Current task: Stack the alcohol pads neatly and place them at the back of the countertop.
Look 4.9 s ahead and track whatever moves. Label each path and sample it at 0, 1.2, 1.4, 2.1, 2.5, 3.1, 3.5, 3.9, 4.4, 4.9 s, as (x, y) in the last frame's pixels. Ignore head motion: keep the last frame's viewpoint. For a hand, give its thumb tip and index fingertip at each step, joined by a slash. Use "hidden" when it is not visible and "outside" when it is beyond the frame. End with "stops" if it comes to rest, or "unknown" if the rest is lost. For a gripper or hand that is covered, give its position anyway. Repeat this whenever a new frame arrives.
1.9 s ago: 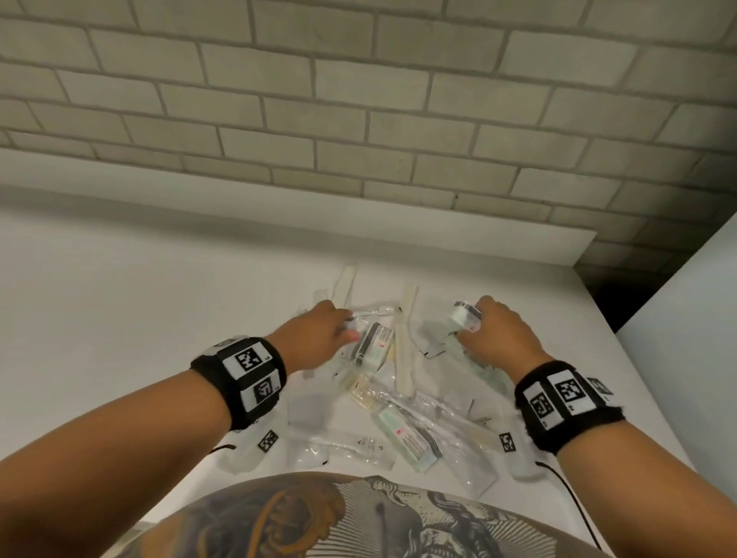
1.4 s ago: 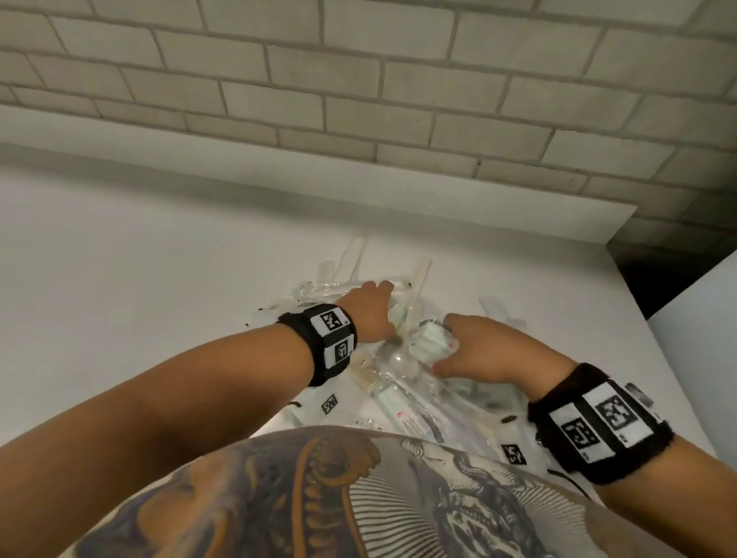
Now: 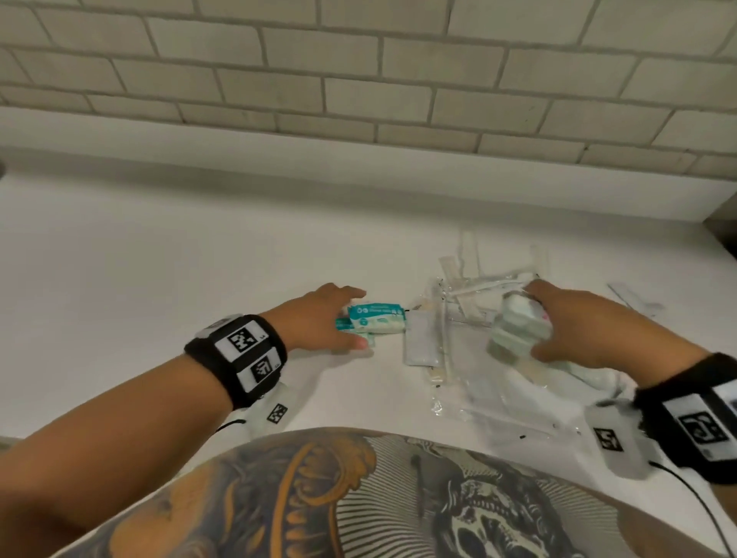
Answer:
stack of teal alcohol pad packs: (374, 319) (355, 346) (364, 356) (354, 326) (364, 325) (350, 329) (349, 330) (340, 321) (346, 322) (347, 323)
teal alcohol pad pack: hidden (379, 298) (389, 303) (354, 317) hidden hidden hidden hidden hidden hidden
teal alcohol pad pack: hidden hidden hidden hidden (456, 329) (406, 321) (394, 321) (339, 312) hidden hidden
teal alcohol pad pack: hidden hidden hidden hidden hidden hidden hidden hidden (451, 325) (407, 325)
left hand: (367, 345)/(366, 293) (337, 330)/(359, 321) (348, 350)/(384, 331) (351, 355)/(352, 284) (353, 339)/(346, 316) (335, 343)/(332, 321) (335, 347)/(333, 321) (342, 354)/(338, 276) (342, 337)/(334, 315) (342, 339)/(333, 318)
right hand: (536, 354)/(515, 296) (403, 322)/(391, 318) (393, 338)/(390, 294) (365, 338)/(353, 300) (465, 365)/(453, 306) (393, 304)/(399, 310) (403, 345)/(403, 313) (349, 330)/(338, 294) (434, 351)/(445, 299) (417, 335)/(399, 327)

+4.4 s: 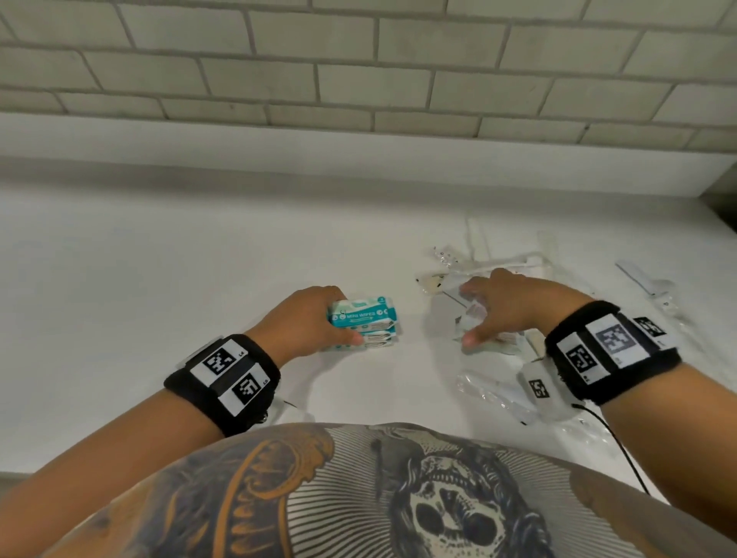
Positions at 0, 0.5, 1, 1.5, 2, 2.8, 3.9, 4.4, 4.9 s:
stack of teal alcohol pad packs: (364, 321) (365, 321) (366, 323) (361, 320) (362, 318) (363, 318) (360, 318) (365, 302) (366, 300)
teal alcohol pad pack: (472, 316) (427, 319) (426, 310) (356, 299) hidden hidden hidden hidden hidden
teal alcohol pad pack: hidden hidden (483, 333) (476, 332) (469, 331) (425, 313) hidden hidden hidden
left hand: (362, 337)/(350, 314) (362, 338)/(350, 317) (363, 339)/(350, 315) (364, 341)/(343, 267) (360, 331)/(351, 305) (358, 334)/(352, 307) (358, 295)/(349, 320) (353, 348)/(325, 264) (365, 350)/(340, 275)
right hand: (459, 344)/(462, 290) (437, 329)/(419, 322) (427, 304)/(429, 286) (370, 314)/(356, 284) (486, 364)/(470, 320) (446, 332)/(438, 308) (359, 303)/(368, 316) (387, 346)/(403, 254) (363, 344)/(391, 275)

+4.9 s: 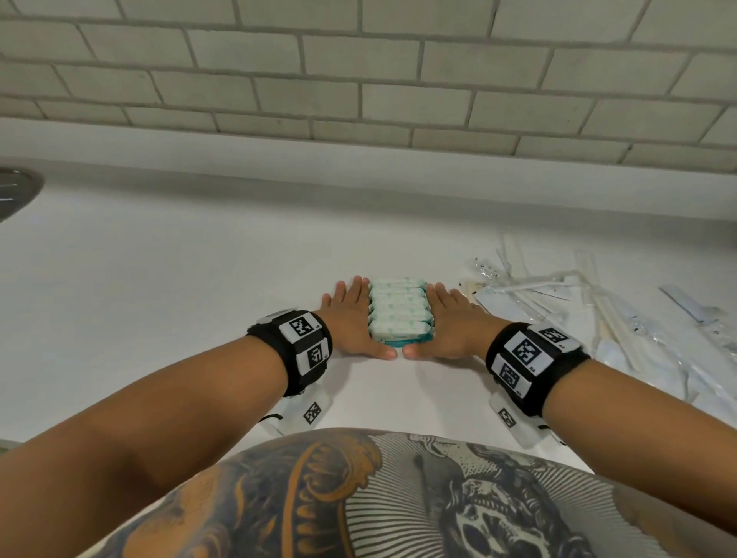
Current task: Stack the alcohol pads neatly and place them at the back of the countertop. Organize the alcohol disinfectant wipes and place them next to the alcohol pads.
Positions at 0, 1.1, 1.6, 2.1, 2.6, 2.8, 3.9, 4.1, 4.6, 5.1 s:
stack of teal alcohol pad packs: (400, 311) (399, 310) (409, 297) (407, 282) (395, 207) (392, 184) (390, 175) stops
toothbrush in clear wrapper: (552, 419) (552, 419) (552, 419) (552, 419) (552, 419) (552, 419) (552, 419) (552, 419) (552, 419) (591, 336)
left hand: (397, 360)/(374, 284) (392, 347)/(375, 252) (403, 278)/(394, 291) (400, 265)/(397, 276) (392, 183)/(388, 201) (392, 159)/(386, 178) (358, 141)/(362, 175) (376, 168)/(365, 185) (501, 344)/(500, 329) (506, 330)/(511, 306)
right hand: (397, 353)/(424, 287) (414, 350)/(400, 274) (417, 282)/(416, 291) (415, 268)/(419, 285) (401, 188)/(406, 209) (399, 166)/(403, 183) (412, 152)/(404, 177) (416, 184)/(423, 196) (581, 385)/(571, 363) (640, 363)/(640, 345)

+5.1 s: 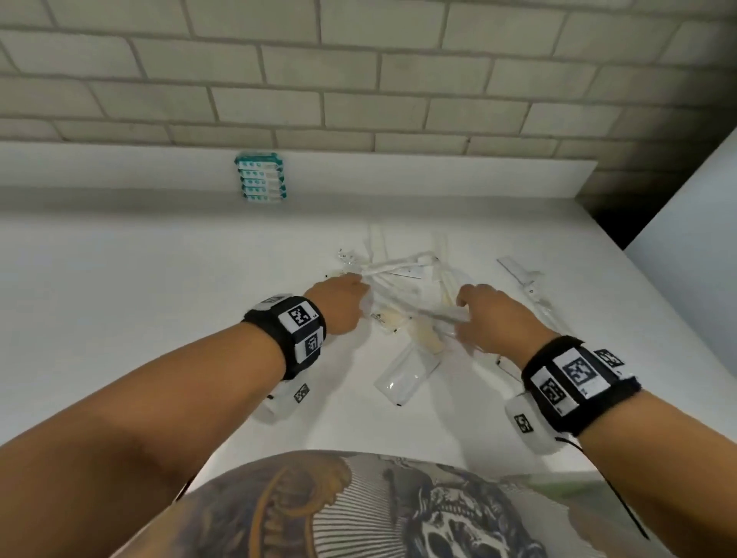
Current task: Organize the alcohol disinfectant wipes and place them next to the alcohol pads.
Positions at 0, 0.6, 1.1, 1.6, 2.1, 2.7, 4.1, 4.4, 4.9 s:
bunch of white wipe sachets: hidden (361, 318) (362, 318) (374, 308) (379, 306) (401, 288) (508, 224) (501, 233) (473, 234)
wrapped beige comb: (424, 334) (449, 345) (474, 357) (475, 350) stops
toothbrush in clear wrapper: (417, 307) (462, 304) (462, 304) hidden hidden hidden hidden hidden hidden
left hand: (355, 312)/(365, 290) (352, 327)/(341, 302) (349, 320)/(345, 309) (371, 316)/(375, 293) (375, 309)/(388, 276) (406, 306)/(391, 279) (509, 204)/(520, 212) (505, 242)/(506, 227) (495, 243)/(496, 230)
right hand: (461, 325)/(462, 310) (448, 408)/(431, 353) (464, 328)/(473, 332) (482, 347)/(476, 313) (512, 309)/(499, 281) (539, 344)/(534, 329) (512, 217)/(504, 206) (517, 225)/(507, 214) (532, 233)/(517, 206)

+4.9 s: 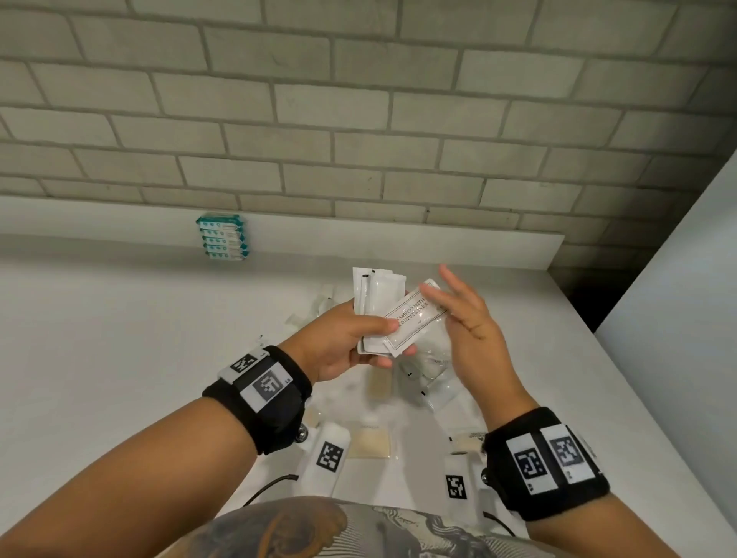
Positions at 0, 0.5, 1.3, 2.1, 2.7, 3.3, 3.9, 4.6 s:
bunch of white wipe sachets: (382, 311) (377, 310) (357, 302) (375, 289) (380, 301) (376, 314) (400, 311) (354, 305)
left hand: (401, 324)/(411, 307) (396, 330)/(402, 308) (380, 292)/(391, 304) (363, 278)/(353, 261) (396, 329)/(397, 304) (387, 316)/(405, 310) (390, 303)/(402, 315) (357, 294)/(357, 278)
right hand: (447, 313)/(422, 286) (425, 330)/(449, 333) (422, 319)/(418, 311) (405, 308)/(407, 295) (421, 278)/(425, 270) (419, 294)/(436, 278) (404, 310)/(406, 292) (396, 332)/(396, 320)

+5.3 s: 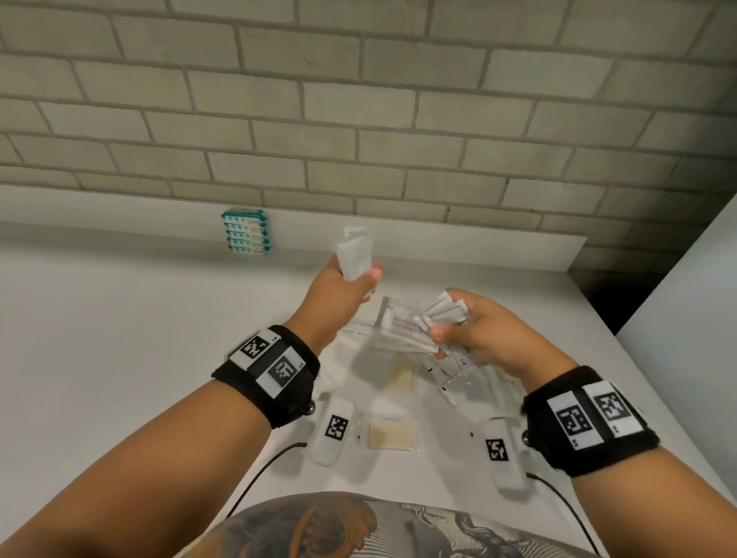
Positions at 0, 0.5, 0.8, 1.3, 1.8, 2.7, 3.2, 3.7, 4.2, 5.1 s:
bunch of white wipe sachets: (420, 316) (472, 301) (422, 312) (451, 292) (464, 315) (420, 311) (434, 324) (415, 295) (390, 298) (385, 310)
left hand: (378, 269)/(373, 257) (399, 301)/(397, 286) (406, 286)/(414, 281) (396, 275)/(415, 300) (384, 295)/(369, 284) (410, 342)/(416, 328) (409, 304)/(414, 299) (433, 291)/(443, 280) (406, 302)/(418, 276) (404, 298)/(413, 297)
right hand: (428, 331)/(426, 321) (452, 285)/(448, 281) (419, 309)/(438, 285) (430, 294)/(435, 278) (445, 300)/(447, 294) (413, 313)/(414, 298) (414, 313)/(417, 301) (418, 250)/(401, 264) (401, 306)/(399, 247) (372, 352)/(371, 232)

